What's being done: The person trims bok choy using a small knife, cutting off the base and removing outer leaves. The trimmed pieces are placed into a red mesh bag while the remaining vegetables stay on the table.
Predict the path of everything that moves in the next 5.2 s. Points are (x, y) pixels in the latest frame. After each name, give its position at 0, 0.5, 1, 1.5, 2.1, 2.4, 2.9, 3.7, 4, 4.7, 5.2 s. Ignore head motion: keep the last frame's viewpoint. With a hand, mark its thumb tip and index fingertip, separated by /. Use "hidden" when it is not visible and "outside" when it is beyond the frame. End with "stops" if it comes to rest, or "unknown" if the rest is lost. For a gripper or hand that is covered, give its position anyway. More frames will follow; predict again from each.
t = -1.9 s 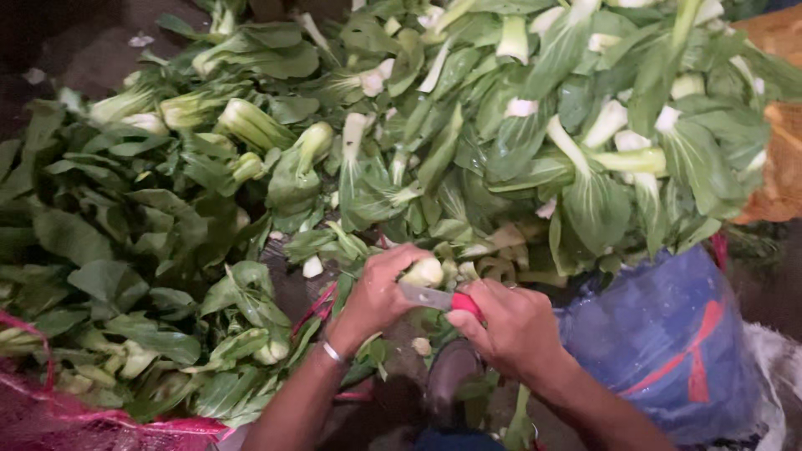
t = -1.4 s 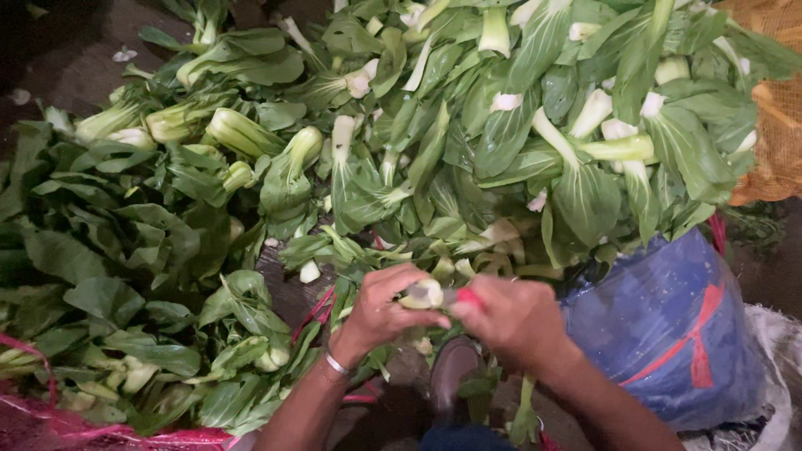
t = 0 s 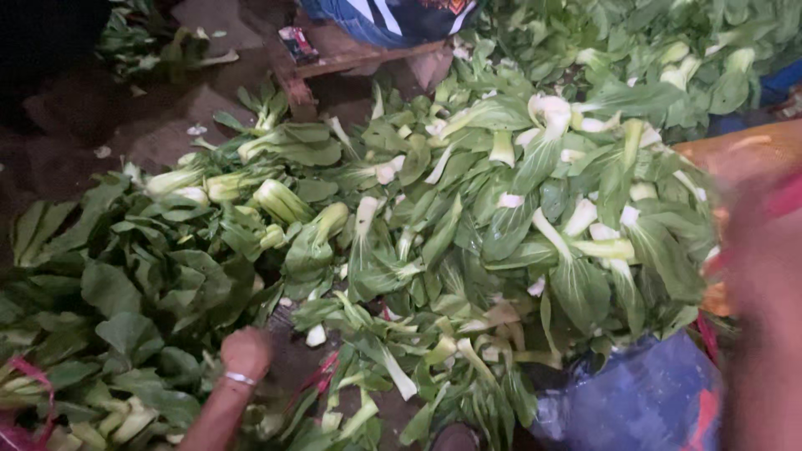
small red-handled knife: hidden (478, 328) (495, 321) (479, 356) (446, 364) (452, 367) (531, 305) (484, 364) (471, 363) (491, 359) (518, 334)
large bok choy head: hidden (359, 281) (424, 310) (429, 371) (426, 333) (427, 339) (432, 363) (431, 362) (433, 348) (444, 363) (404, 369)
left hand: (264, 336)/(260, 342) (340, 292)/(322, 256) (388, 306)/(388, 286) (431, 419)/(447, 345) (425, 356)/(411, 302) (447, 361)/(416, 311) (461, 390)/(424, 326) (438, 402)/(436, 329) (444, 378)/(430, 319) (442, 392)/(442, 326) (392, 376)/(423, 334)
right hand: (719, 173)/(778, 117) (462, 332)/(466, 298) (450, 340)/(473, 286) (449, 395)/(452, 327) (445, 379)/(471, 366) (448, 380)/(477, 367) (522, 304)/(535, 316) (476, 394)/(477, 356) (448, 373)/(465, 345) (451, 393)/(452, 340) (500, 358)/(506, 324)

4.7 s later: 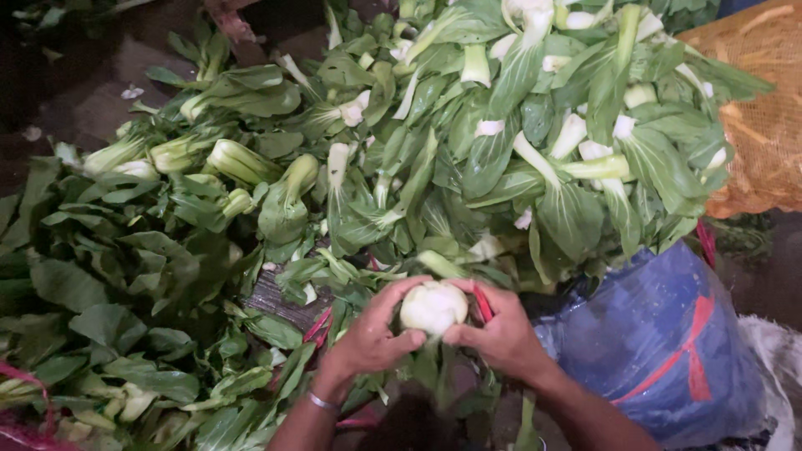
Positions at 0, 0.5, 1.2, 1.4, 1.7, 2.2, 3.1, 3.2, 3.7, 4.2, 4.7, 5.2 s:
small red-handled knife: (480, 301) (507, 270) (438, 339) (438, 339) (435, 332) (455, 298) (471, 321) (602, 200) (560, 181) (504, 220) (506, 229) (463, 272)
large bok choy head: (432, 311) (394, 320) (414, 311) (410, 309) (412, 309) (414, 332) (430, 356) (520, 134) hidden hidden hidden hidden
slender bok choy head: hidden hidden hidden hidden hidden hidden hidden hidden hidden (238, 330) (419, 239) (415, 266)
left hand: (433, 339)/(428, 273) (381, 330)/(411, 282) (428, 352)/(424, 292) (430, 346)/(420, 288) (428, 347)/(416, 287) (428, 364)/(434, 320) (328, 283)/(315, 257) (276, 310)/(264, 282) (244, 325)/(239, 327) (231, 314)/(225, 303) (416, 280)/(406, 239) (440, 288)/(426, 248)
right hand: (441, 340)/(439, 286) (490, 296)/(495, 261) (431, 360)/(463, 337) (433, 359)/(465, 339) (427, 349)/(466, 332) (462, 310)/(476, 304) (446, 320)/(455, 292) (614, 118)/(598, 126) (530, 187)/(537, 159) (480, 235)/(477, 207) (464, 261)/(472, 211) (447, 293)/(456, 260)

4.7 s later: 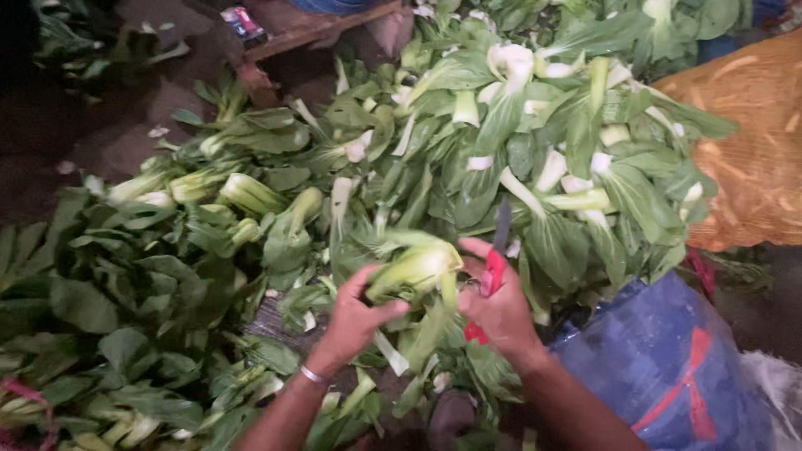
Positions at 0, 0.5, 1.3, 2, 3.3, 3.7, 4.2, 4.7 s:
small red-handled knife: (495, 261) (453, 301) (444, 322) (463, 306) (486, 298) (459, 322) (470, 336) (471, 323)
slender bok choy head: (414, 269) (409, 295) (421, 318) (429, 325) (463, 327) (459, 361) (474, 398) (447, 352)
left hand: (410, 308)/(401, 269) (433, 317)/(420, 278) (434, 339)/(433, 315) (445, 352)/(424, 299) (449, 347)/(438, 289) (430, 354)/(437, 347) (410, 303)/(406, 291) (459, 377)/(453, 318)
right hand: (455, 290)/(463, 243) (437, 320)/(447, 290) (437, 337)/(466, 332) (434, 345)/(450, 307) (457, 332)/(461, 312) (452, 371)/(476, 348) (470, 383)/(466, 372) (454, 327)/(455, 328)

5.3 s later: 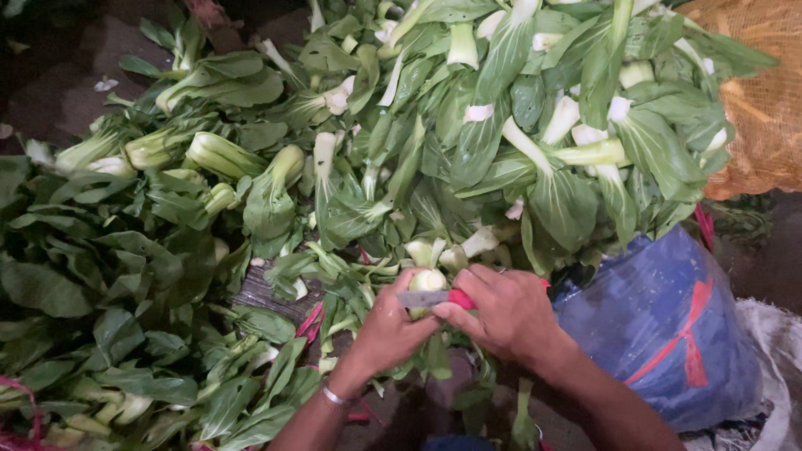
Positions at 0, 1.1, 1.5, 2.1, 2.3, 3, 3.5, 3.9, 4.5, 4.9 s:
small red-handled knife: (447, 298) (443, 318) outside (514, 241) (525, 243) (476, 270) (468, 278) (471, 273) (426, 303) (433, 312)
slender bok choy head: (427, 289) (421, 365) hidden hidden hidden hidden hidden hidden hidden hidden
leafy bok choy head: (274, 188) (274, 188) (274, 188) (274, 188) (274, 188) (274, 188) (262, 202) (288, 195) (398, 281) (407, 291)
left hand: (447, 313)/(437, 284) (396, 350)/(409, 274) (269, 322)/(251, 302) (299, 302)/(304, 292) (367, 324)/(373, 282) (229, 409)/(219, 382) (294, 161)/(279, 127) (314, 209)/(287, 173) (417, 308)/(396, 248) (421, 319)/(401, 265)
right hand: (439, 315)/(470, 300) (442, 350)/(456, 336) outside (488, 253)/(481, 225) (498, 252)/(491, 223) (456, 286)/(446, 260) (459, 294)/(448, 270) (466, 284)/(461, 259) (423, 319)/(444, 294) (435, 329)/(453, 303)

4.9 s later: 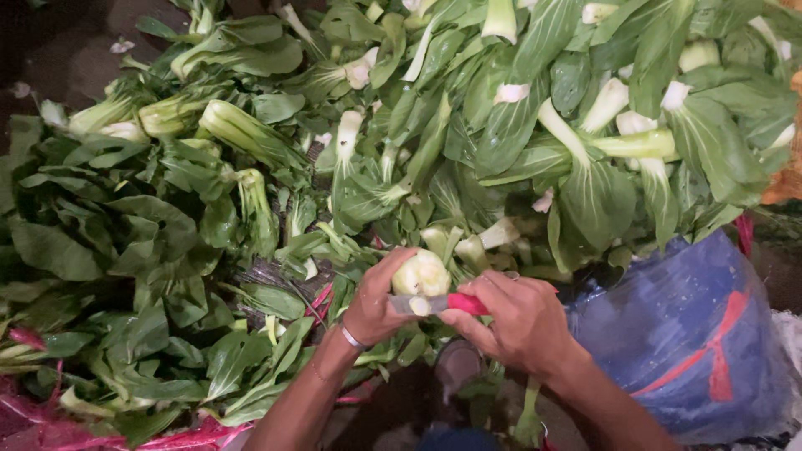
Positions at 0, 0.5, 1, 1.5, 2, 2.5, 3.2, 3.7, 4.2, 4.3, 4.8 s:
small red-handled knife: (446, 303) (456, 307) (528, 263) (494, 271) (486, 276) (535, 246) (436, 346) (736, 33) (571, 197) (569, 199) (545, 213)
leafy bok choy head: (420, 278) (424, 290) (424, 291) (446, 271) (434, 277) (415, 301) (431, 356) hidden hidden hidden hidden
thick-stalked bok choy head: (246, 132) (246, 132) (246, 132) (246, 132) (246, 132) (246, 132) (246, 132) (246, 132) (233, 123) (230, 123) (289, 129)
left hand: (432, 308)/(416, 251) (434, 321)/(419, 262) (439, 333)/(435, 259) (437, 305)/(423, 276) (443, 301)/(431, 246) (419, 310)/(436, 275) (380, 272)/(375, 237) (272, 156)/(280, 113) (256, 127)/(264, 105) (255, 123)/(255, 104) (283, 133)/(292, 142)
right hand: (447, 320)/(468, 296) (458, 322)/(475, 298) (509, 274)/(510, 253) (459, 293)/(478, 263) (454, 305)/(471, 276) (504, 269)/(524, 243) (435, 363)/(431, 345) (709, 19)/(708, 26) (542, 211)/(550, 177) (542, 213)/(550, 179) (514, 227)/(519, 189)

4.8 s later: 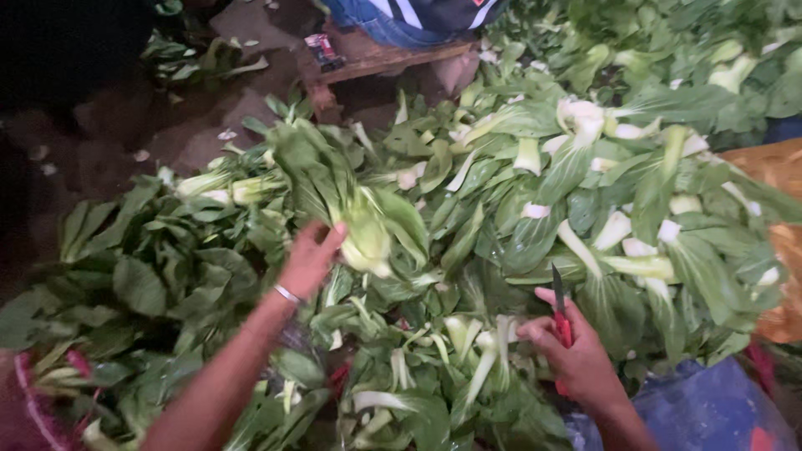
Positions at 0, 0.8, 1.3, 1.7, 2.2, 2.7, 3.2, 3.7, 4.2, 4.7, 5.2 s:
small red-handled knife: (561, 321) (511, 351) (478, 388) (473, 392) (493, 384) (527, 381) (501, 379) (541, 350) (482, 378) (507, 369) (461, 394)
thick-stalked bok choy head: (351, 219) (473, 367) (445, 361) (445, 367) (446, 389) (469, 386) (456, 375) (418, 365) (461, 390) (418, 354) (438, 375)
left hand: (347, 222)/(348, 229) (474, 394)/(451, 343) (464, 399)/(439, 338) (463, 399)/(434, 339) (464, 413)/(444, 364) (480, 426)/(459, 357) (455, 399)/(447, 349) (422, 381)/(431, 322) (475, 424)/(466, 355) (438, 379)/(421, 330) (454, 420)/(446, 355)
right hand: (533, 329)/(538, 296) (478, 361)/(482, 340) (480, 410)/(492, 378) (472, 409)/(497, 392) (488, 391)/(506, 381) (497, 411)/(499, 365) (486, 394)/(482, 363) (520, 379)/(527, 335) (470, 417)/(476, 368) (490, 393)/(511, 352) (455, 416)/(483, 381)

